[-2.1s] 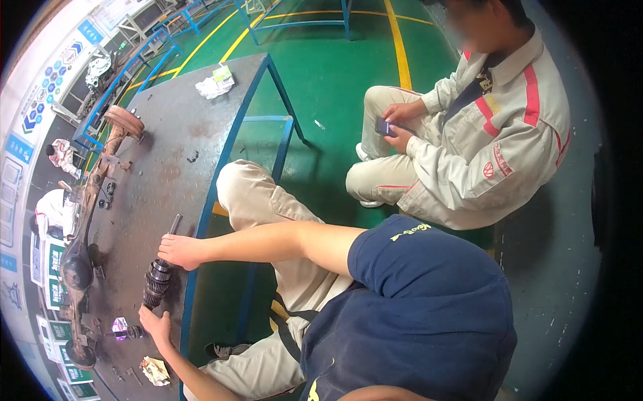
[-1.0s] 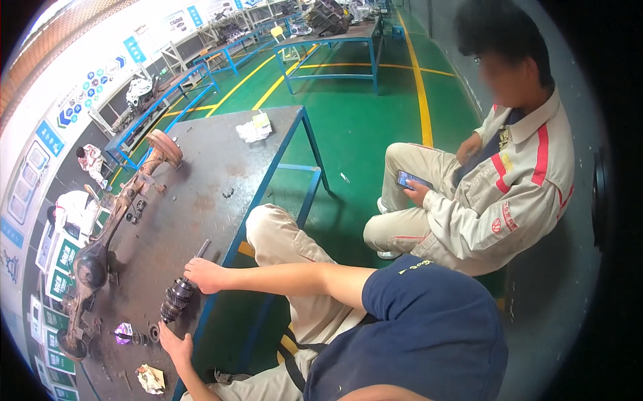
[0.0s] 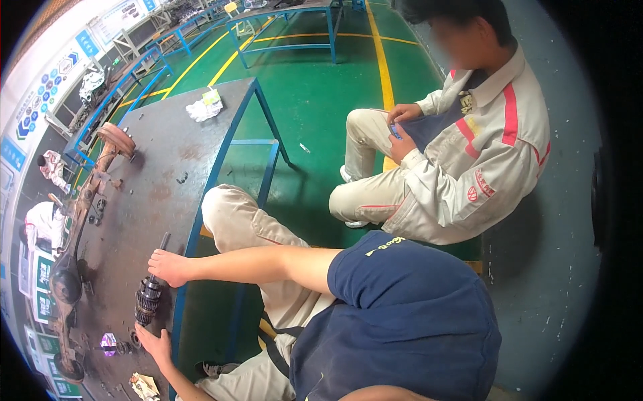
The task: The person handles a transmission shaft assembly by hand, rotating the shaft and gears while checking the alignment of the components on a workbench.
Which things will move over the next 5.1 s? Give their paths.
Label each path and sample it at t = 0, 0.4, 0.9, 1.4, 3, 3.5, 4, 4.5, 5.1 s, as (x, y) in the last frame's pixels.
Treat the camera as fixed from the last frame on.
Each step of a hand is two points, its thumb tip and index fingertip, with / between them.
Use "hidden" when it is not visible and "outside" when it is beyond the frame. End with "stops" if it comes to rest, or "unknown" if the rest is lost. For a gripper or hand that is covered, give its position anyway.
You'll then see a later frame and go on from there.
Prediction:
left hand: (161, 333)/(135, 320) (153, 322)/(132, 312) (157, 325)/(134, 316) (166, 334)/(137, 322) (153, 327)/(132, 314) (156, 318)/(136, 315) (154, 321)/(137, 318) (146, 316)/(133, 314) (156, 320)/(137, 319)
right hand: (169, 277)/(157, 272) (166, 277)/(156, 269) (170, 279)/(156, 272) (167, 280)/(152, 274) (166, 281)/(147, 270) (167, 279)/(145, 269) (171, 272)/(148, 265) (160, 270)/(143, 266) (160, 274)/(152, 271)

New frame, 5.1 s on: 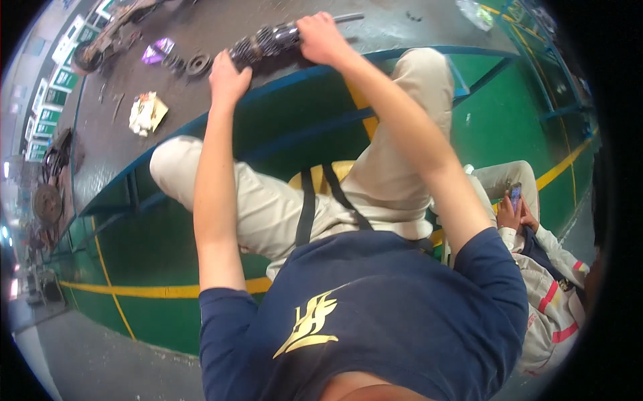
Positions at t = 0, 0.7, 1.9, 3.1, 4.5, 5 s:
left hand: (245, 65)/(226, 48) (262, 72)/(236, 50) (256, 72)/(227, 48) (262, 87)/(230, 54) (258, 66)/(231, 34) (238, 56)/(224, 29)
right hand: (307, 38)/(301, 28) (319, 34)/(306, 20) (314, 45)/(302, 20) (317, 48)/(312, 20) (320, 41)/(305, 14) (314, 27)/(302, 11)

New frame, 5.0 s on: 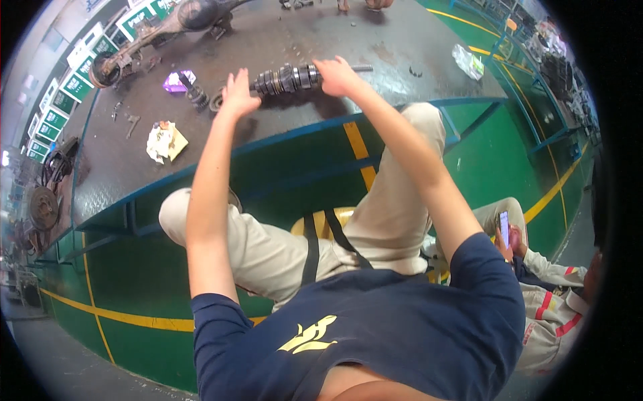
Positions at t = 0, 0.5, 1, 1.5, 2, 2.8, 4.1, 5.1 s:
geared transmission shaft assembly: (298, 78) (302, 83) (297, 80) (298, 91) (297, 85) (301, 94) (295, 88) (297, 91)
left hand: (254, 98)/(243, 70) (257, 119)/(248, 89) unknown
right hand: (324, 78)/(315, 61) (340, 97)/(322, 69) (330, 89)/(318, 62) (331, 92)/(316, 68) (334, 91)/(323, 67) (331, 107)/(330, 78) (331, 98)/(323, 77) (329, 93)/(316, 68)

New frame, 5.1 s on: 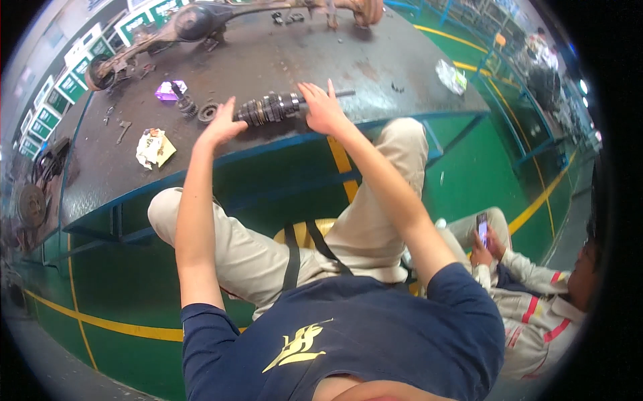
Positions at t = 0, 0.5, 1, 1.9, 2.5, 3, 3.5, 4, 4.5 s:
left hand: (242, 126)/(231, 98) (246, 137)/(237, 105) (241, 125)/(235, 97) (243, 132)/(235, 105) (249, 125)/(234, 96) (249, 131)/(235, 103) (246, 148)/(231, 114) (255, 127)/(235, 101) (235, 125)/(227, 96)

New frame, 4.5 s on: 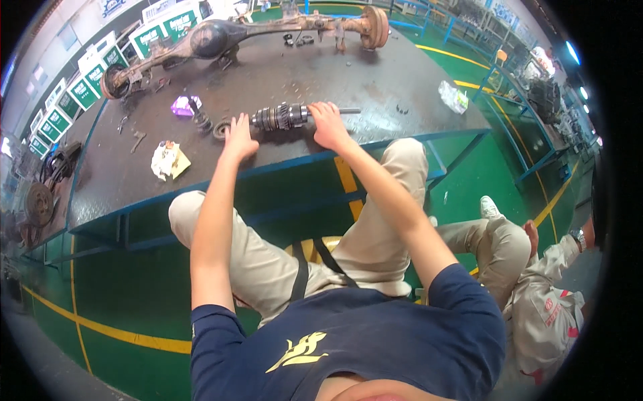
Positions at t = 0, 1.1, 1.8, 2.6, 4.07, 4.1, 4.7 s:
geared transmission shaft assembly: (291, 116) (298, 114) (293, 128) (280, 130) stops
left hand: (250, 142)/(243, 114) (254, 143)/(238, 115) (255, 147)/(248, 128) (239, 152)/(236, 128) (257, 154)/(243, 120) (257, 157)/(242, 123) (254, 149)/(242, 120)
right hand: (319, 126)/(310, 106) (324, 119)/(320, 111) (318, 132)/(310, 117) (306, 139)/(308, 113) stops

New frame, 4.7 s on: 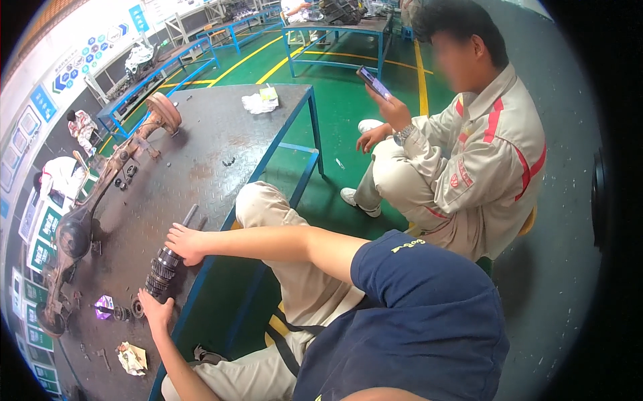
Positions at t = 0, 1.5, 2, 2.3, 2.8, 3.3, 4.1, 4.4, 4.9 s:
geared transmission shaft assembly: (166, 267) (171, 262) (168, 261) (170, 261) (166, 250) (159, 252) (170, 249) (171, 253) (180, 259)
left hand: (169, 301)/(141, 288) (183, 298)/(142, 295) (172, 292)/(138, 285) (174, 296)/(138, 291) (156, 297)/(138, 277) (141, 294)/(123, 273) (159, 287)/(137, 267) (167, 294)/(143, 277) (184, 302)/(150, 286)
right hand: (187, 262)/(167, 242) (197, 261)/(178, 230) (188, 265)/(165, 229) (190, 264)/(174, 231) (184, 252)/(163, 227) (183, 250)/(159, 226) (183, 235)/(160, 227) (191, 242)/(163, 228) (210, 248)/(181, 232)

